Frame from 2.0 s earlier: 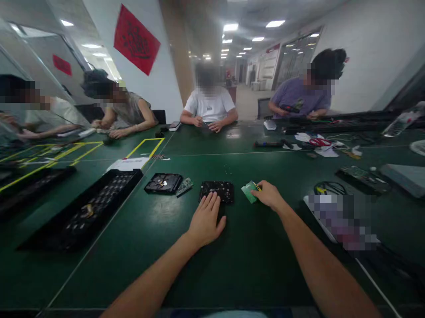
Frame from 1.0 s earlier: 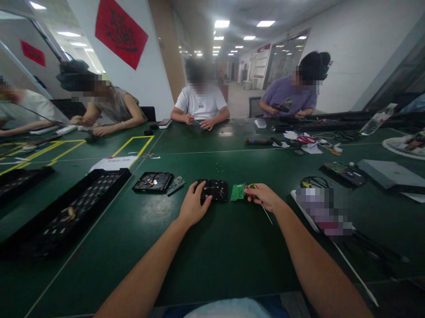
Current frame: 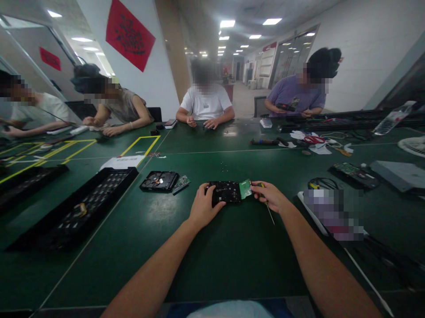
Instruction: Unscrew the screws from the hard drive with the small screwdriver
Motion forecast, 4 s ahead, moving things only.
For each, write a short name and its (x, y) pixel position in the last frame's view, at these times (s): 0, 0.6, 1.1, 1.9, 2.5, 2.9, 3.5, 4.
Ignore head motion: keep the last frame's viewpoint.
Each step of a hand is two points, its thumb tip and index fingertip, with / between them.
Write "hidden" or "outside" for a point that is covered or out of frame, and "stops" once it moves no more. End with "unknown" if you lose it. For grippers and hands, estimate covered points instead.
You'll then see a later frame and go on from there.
green circuit board: (245, 189) (246, 186) (245, 185) (236, 190) stops
small yellow and black screwdriver: (268, 203) (267, 202) (267, 202) (260, 205) (261, 206) (261, 205) (260, 204) (254, 200)
left hand: (223, 202)/(216, 185) (222, 200)/(216, 185) (221, 200)/(216, 186) (226, 203)/(226, 195) (228, 209)/(231, 198) (229, 208)/(231, 195) (230, 208)/(231, 197) (232, 207)/(230, 193)
right hand: (250, 188)/(250, 184) (254, 185)/(253, 183) (253, 185)/(253, 179) (243, 191)/(243, 183) (244, 191)/(244, 187) (244, 191)/(243, 186) (242, 191)/(242, 182) (238, 189)/(240, 181)

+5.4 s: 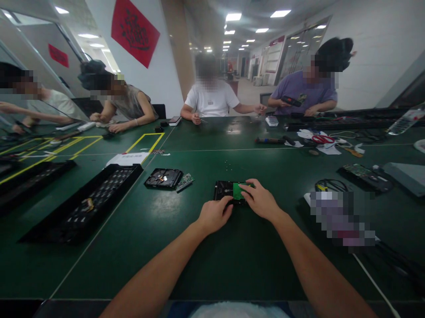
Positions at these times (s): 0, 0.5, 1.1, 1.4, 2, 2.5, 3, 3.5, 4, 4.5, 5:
black hard drive: (231, 193) (231, 192) (231, 192) (232, 193) (230, 192) (232, 190) (234, 191) (234, 191) (234, 190) (238, 191) (240, 191)
left hand: (231, 206)/(233, 197) (231, 206)/(233, 197) (231, 205)/(233, 197) (231, 205)/(232, 197) (234, 209)/(236, 198) (233, 205)/(226, 185) (225, 204)/(231, 193) (230, 206)/(227, 192) (231, 209)/(231, 191) (234, 211)/(235, 192) (222, 179)/(225, 174)
right hand: (245, 192)/(240, 185) (240, 193)/(240, 187) (247, 187)/(244, 182) (245, 189)/(240, 186) (245, 190)/(241, 187) (246, 191)/(244, 188) (244, 193)/(248, 200) (244, 193)/(244, 192) (243, 193)/(243, 188) (246, 190)/(248, 187) (249, 186)/(249, 187)

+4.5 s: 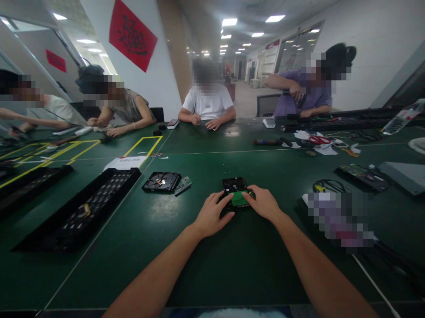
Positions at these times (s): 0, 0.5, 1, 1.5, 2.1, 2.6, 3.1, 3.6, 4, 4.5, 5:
left hand: (232, 214)/(234, 194) (221, 181)/(223, 176) (230, 170)/(232, 170) (228, 171)/(230, 171) (228, 171)/(230, 172) (229, 171)/(231, 173) (225, 170)/(227, 168) (226, 171)/(227, 172) (222, 169)/(223, 169) (224, 166)/(222, 167) (229, 164)/(228, 164)

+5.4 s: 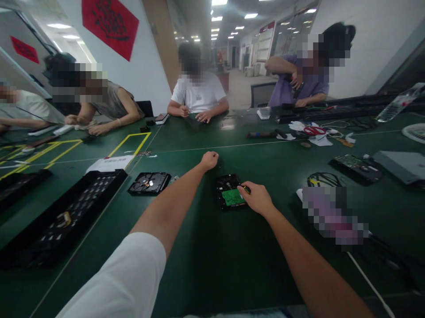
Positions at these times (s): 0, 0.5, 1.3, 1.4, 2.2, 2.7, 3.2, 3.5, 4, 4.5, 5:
bunch of tiny screws: hidden hidden hidden hidden hidden (215, 167) (207, 183) stops
left hand: (219, 155)/(219, 158) (223, 167)/(223, 161) (221, 164)/(222, 164) (220, 164)/(221, 164) (222, 165)/(223, 165) (216, 166)/(217, 167) (206, 184)/(209, 184) (210, 164)/(212, 164) (216, 165)/(215, 162) (209, 177)/(210, 178) (202, 174)/(206, 174)

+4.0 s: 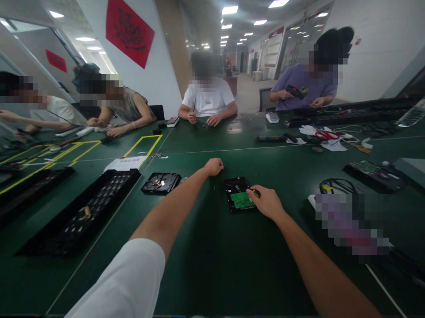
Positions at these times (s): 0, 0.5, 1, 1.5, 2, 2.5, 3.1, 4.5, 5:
left hand: (224, 168)/(223, 164) (217, 180)/(219, 180) (211, 177)/(215, 176) (218, 174)/(218, 175) (213, 183)/(215, 185) (214, 190)/(216, 191) (208, 190)/(213, 189) (229, 201)/(226, 196) (227, 199)/(228, 196)
right hand: (249, 189)/(249, 190) (248, 190)/(249, 191) (248, 190)/(249, 190) (248, 190)/(249, 190) (248, 190)/(249, 191) (248, 190)/(249, 191) (248, 191)/(249, 191) (232, 205)/(227, 203) (234, 201)/(232, 201)

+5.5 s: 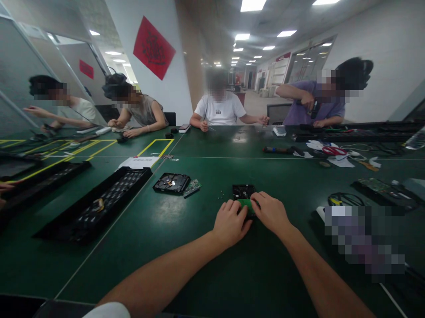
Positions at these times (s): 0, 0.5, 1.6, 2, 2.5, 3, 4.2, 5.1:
black hard drive: (244, 200) (246, 202) (250, 210) stops
green circuit board: (246, 206) (249, 206) (251, 217) (252, 216) (250, 214) stops
small yellow and black screwdriver: hidden (266, 203) (259, 212) (261, 210) (259, 209) hidden hidden hidden
left hand: (250, 221)/(249, 210) (264, 230)/(258, 209) (277, 265)/(267, 229) (260, 232)/(262, 227) (260, 242)/(262, 227) (258, 241)/(256, 219) stops
right hand: (254, 200)/(252, 201) (261, 199)/(261, 201) (251, 210)/(250, 214) (255, 206)/(256, 210) (253, 205)/(254, 208) (247, 205)/(246, 208) (248, 208)/(245, 210) (251, 209)/(245, 209)

